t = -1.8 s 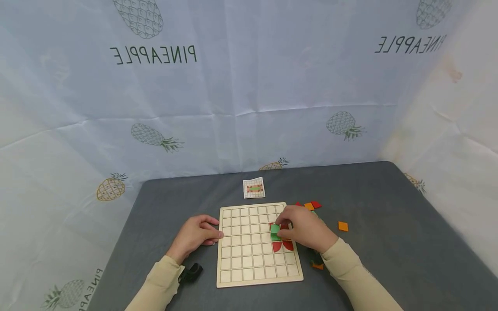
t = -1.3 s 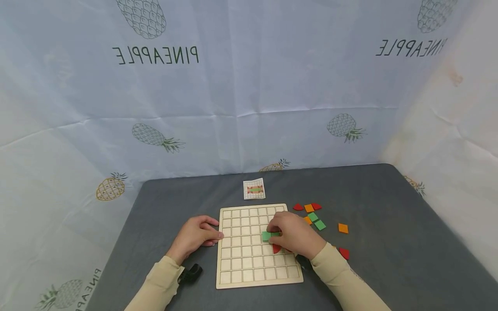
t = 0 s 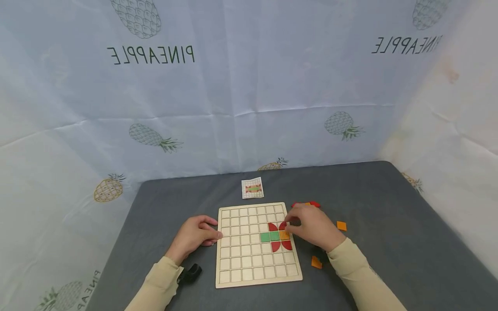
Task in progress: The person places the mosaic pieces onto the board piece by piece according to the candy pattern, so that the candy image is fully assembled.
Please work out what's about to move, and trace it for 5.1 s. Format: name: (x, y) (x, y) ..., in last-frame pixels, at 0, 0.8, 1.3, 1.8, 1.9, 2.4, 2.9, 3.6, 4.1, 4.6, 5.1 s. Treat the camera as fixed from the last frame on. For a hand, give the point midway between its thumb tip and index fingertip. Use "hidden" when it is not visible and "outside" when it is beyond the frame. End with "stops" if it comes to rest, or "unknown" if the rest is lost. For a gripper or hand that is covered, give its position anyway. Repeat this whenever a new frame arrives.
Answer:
green square tile: (319, 223) (320, 222) (315, 221) (276, 221) (268, 223) (255, 236) stops
right hand: (286, 231) (322, 229) (319, 228) (278, 226) (270, 229) (257, 241) (256, 242) (283, 225) (314, 219) (317, 219) (319, 219)

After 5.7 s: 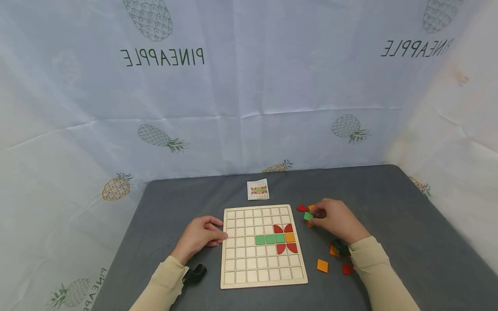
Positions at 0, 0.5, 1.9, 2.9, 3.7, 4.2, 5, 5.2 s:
green square tile: (308, 216) (268, 225) (250, 240) stops
orange square tile: (348, 229) (348, 229) (348, 229) (348, 229) (348, 229) (330, 223) (272, 226) (271, 228)
right hand: (311, 222) (270, 231) (251, 244) (292, 231) (352, 236) (332, 229) (274, 231) (272, 233)

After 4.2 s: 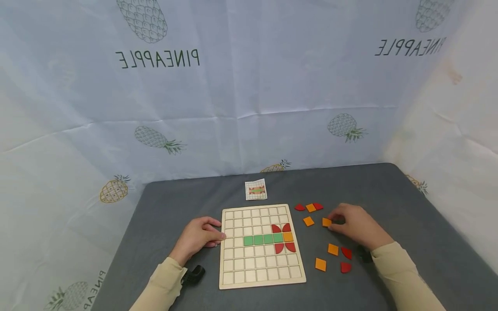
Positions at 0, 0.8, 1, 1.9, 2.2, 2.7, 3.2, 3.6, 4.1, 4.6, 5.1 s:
orange square tile: (327, 222) (270, 225) (268, 227) stops
orange square tile: (333, 250) (333, 250) (333, 250) (333, 250) (333, 250) (333, 250) (333, 249) (329, 246) (303, 236) (274, 239) (270, 247)
right hand: (330, 228) (271, 231) (269, 233) (268, 233) (271, 229) (318, 236) (337, 258) (334, 254) (307, 243) (277, 245) (273, 253)

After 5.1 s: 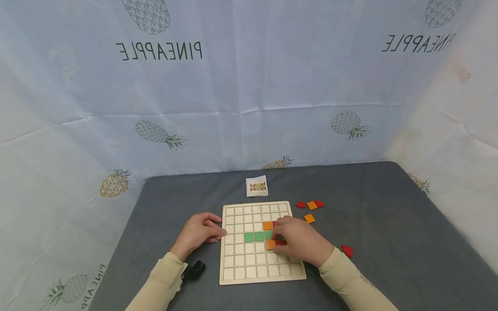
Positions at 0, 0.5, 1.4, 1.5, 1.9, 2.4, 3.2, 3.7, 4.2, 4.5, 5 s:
orange square tile: (321, 262) (321, 262) (321, 262) (321, 262) (321, 262) (321, 261) (322, 254) (301, 234) (268, 223) (260, 225) (259, 226)
right hand: (274, 250) (275, 250) (273, 251) (274, 250) (297, 234) (322, 258) (325, 263) (305, 242) (272, 229) (262, 230) (260, 230)

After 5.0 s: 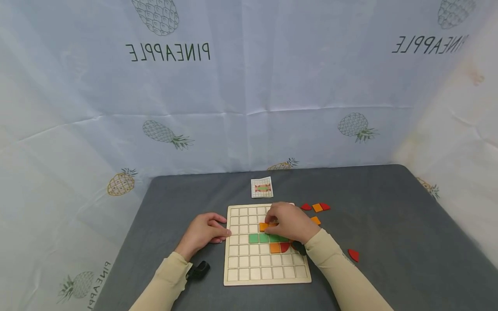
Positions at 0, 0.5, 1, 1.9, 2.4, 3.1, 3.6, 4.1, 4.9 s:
orange square tile: (317, 207) (317, 207) (318, 208) (318, 208) (316, 208) (285, 227) (266, 245) stops
right hand: (266, 232) (263, 232) (287, 219) (320, 211) (318, 213) (286, 233) (268, 251) stops

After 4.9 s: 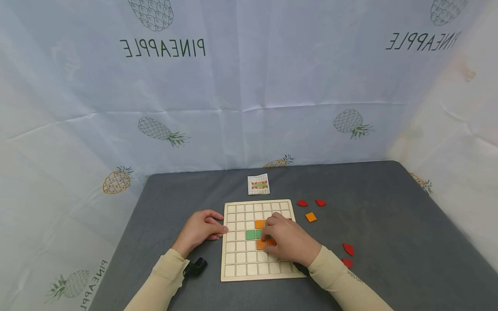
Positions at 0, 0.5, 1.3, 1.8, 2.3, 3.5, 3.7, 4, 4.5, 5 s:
red quarter-circle tile: (321, 203) (321, 203) (321, 203) (322, 202) (323, 203) (256, 219) (253, 221) (250, 224) stops
right hand: (264, 249) (273, 238) (324, 207) (324, 208) (325, 208) (257, 223) (252, 227) (250, 228) stops

